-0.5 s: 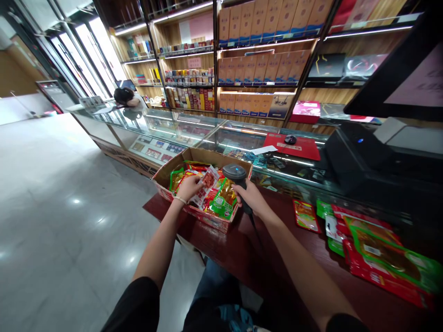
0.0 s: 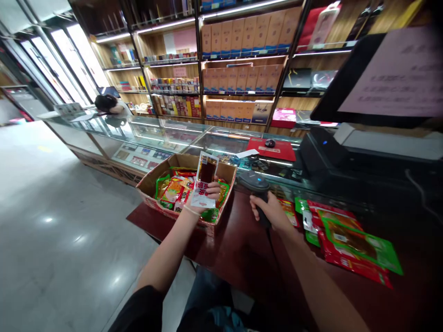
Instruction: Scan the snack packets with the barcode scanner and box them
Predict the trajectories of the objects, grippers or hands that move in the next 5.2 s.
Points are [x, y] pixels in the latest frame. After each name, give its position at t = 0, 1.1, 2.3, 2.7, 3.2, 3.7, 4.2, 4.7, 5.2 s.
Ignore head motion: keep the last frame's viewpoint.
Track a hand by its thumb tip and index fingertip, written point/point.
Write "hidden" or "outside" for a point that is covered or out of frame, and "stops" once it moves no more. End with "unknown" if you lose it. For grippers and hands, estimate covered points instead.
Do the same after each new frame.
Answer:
black handheld barcode scanner: [255, 186] [373, 247] [247, 202] [246, 199] [283, 202] [317, 225] [304, 226] [359, 233] [353, 232]
white and red snack packet: [205, 181] [291, 216] [290, 210] [290, 210] [290, 210] [290, 210] [290, 210] hidden hidden
green snack packet with amber window: [218, 201] [218, 201] [216, 197] [218, 196] [244, 175] [262, 211] [260, 212] [288, 217] [300, 217]
left hand: [212, 183]/[212, 178] [289, 214]/[289, 208] [211, 203]/[212, 191] [214, 201]/[213, 194] [236, 183]/[234, 181] [270, 213]/[277, 214] [267, 217]/[270, 217] [285, 211]/[281, 209] [296, 215]/[296, 205]
right hand: [249, 196]/[254, 198] [362, 253]/[363, 261] [242, 211]/[245, 207] [240, 207]/[243, 204] [274, 211]/[278, 212] [310, 232]/[312, 226] [298, 233]/[297, 231] [348, 239]/[350, 243] [345, 237]/[347, 242]

